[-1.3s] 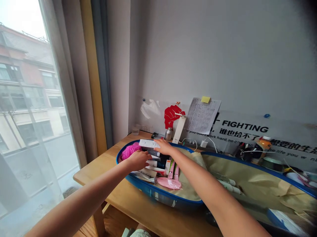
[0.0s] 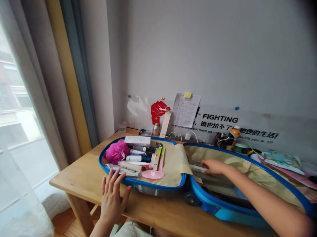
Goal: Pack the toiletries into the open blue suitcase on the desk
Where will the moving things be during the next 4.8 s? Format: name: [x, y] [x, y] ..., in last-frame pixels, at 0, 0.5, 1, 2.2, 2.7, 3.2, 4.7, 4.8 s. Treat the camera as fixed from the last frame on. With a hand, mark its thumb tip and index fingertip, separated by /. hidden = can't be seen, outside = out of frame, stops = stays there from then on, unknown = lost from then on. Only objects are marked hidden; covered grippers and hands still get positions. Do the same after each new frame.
white tube: [199, 170] [200, 170] [203, 157] [139, 147] stops
clear bottle: [196, 163] [196, 163] [196, 163] [196, 163] [196, 163] [198, 166] [133, 152] [132, 152]
right hand: [206, 173]/[203, 169] [205, 175]/[204, 171] [206, 160]/[206, 160] [148, 144]/[149, 141] [205, 158]/[201, 159] [203, 170]/[197, 167] [137, 154]/[137, 150] [137, 153]/[136, 150]

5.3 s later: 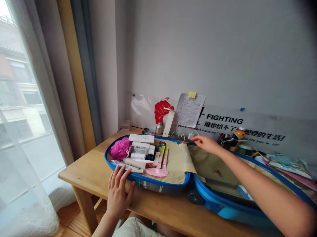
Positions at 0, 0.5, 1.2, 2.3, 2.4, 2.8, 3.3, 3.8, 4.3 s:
small reddish item: [217, 173] [216, 171] [209, 156] [166, 151] [165, 152] [164, 154] [168, 153] stops
right hand: [195, 142]/[191, 142] [208, 169]/[213, 171] [203, 156]/[205, 158] [161, 152]/[164, 155] [160, 153]/[163, 156] [159, 154]/[162, 156] [160, 149]/[161, 152] [161, 154]/[161, 151] [162, 151]/[163, 154]

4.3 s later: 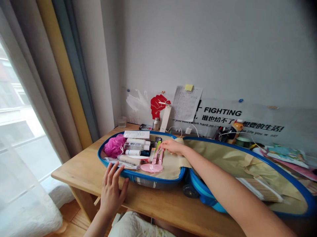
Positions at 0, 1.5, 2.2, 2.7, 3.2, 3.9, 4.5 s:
small reddish item: [160, 146] [160, 144] [160, 152] [161, 153] [160, 153] [160, 151] hidden
right hand: [157, 147]/[159, 150] [161, 146]/[159, 144] [160, 153]/[160, 152] [159, 156]/[163, 156] [158, 154]/[160, 154] [158, 155]/[159, 153] [189, 128]/[184, 127]

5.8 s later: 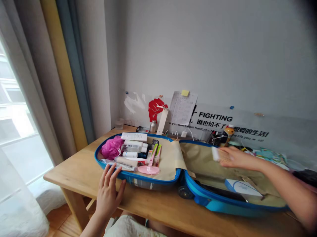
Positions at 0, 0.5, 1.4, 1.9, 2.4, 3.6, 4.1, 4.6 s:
pack of cotton swabs: [221, 155] [153, 152] [154, 156] [154, 156] [154, 156] hidden hidden hidden
blue and white box: [243, 189] [243, 189] hidden hidden hidden [151, 152] stops
left hand: [122, 179]/[121, 166] [122, 179]/[121, 166] [122, 179]/[121, 166] [122, 179]/[120, 166] [122, 179]/[121, 166] [122, 179]/[121, 166] [122, 178]/[121, 166] [140, 181]/[143, 170]
right hand: [221, 163]/[215, 151] [151, 161]/[154, 148] [175, 142]/[175, 137] unknown

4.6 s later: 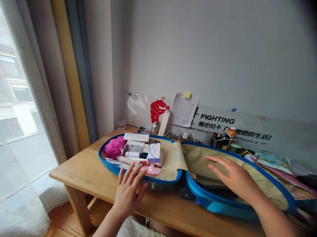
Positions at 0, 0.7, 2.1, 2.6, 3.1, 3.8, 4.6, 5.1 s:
open blue suitcase: [184, 170] [184, 170] [184, 170] [184, 170] [184, 170] [166, 165] [145, 158] [145, 159]
blue and white box: [154, 153] [154, 153] [154, 153] [154, 153] [154, 153] [154, 153] [154, 153] [127, 142]
black cylindrical bottle: [221, 192] [219, 191] [134, 162] [128, 162] [99, 149] stops
left hand: [141, 181]/[145, 170] [150, 184]/[156, 173] [129, 163]/[132, 151] [139, 166]/[140, 157] [161, 186]/[166, 176] [139, 176]/[145, 171] [116, 167]/[123, 164] [132, 143]/[120, 140]
right hand: [209, 164]/[204, 159] [230, 197]/[214, 186] [135, 158]/[136, 152] [222, 174]/[217, 173] [245, 204]/[240, 200] [215, 199]/[220, 201] [230, 191]/[219, 180] [235, 193]/[222, 181]

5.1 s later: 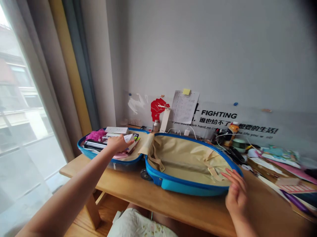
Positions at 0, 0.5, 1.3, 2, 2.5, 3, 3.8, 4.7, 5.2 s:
blue and white box: [127, 140] [128, 139] [199, 170] [208, 176] [205, 175] stops
black cylindrical bottle: [96, 145] [96, 145] [96, 145] [96, 145] [96, 145] [96, 145] [118, 131] [180, 176] [180, 176]
left hand: [133, 140]/[121, 138] [132, 141]/[126, 143] [200, 181]/[194, 162] [203, 188]/[200, 170] [187, 151]/[190, 149] [116, 136]/[116, 135] [113, 137]/[115, 128] [171, 180]/[177, 174] [168, 146]/[170, 147]

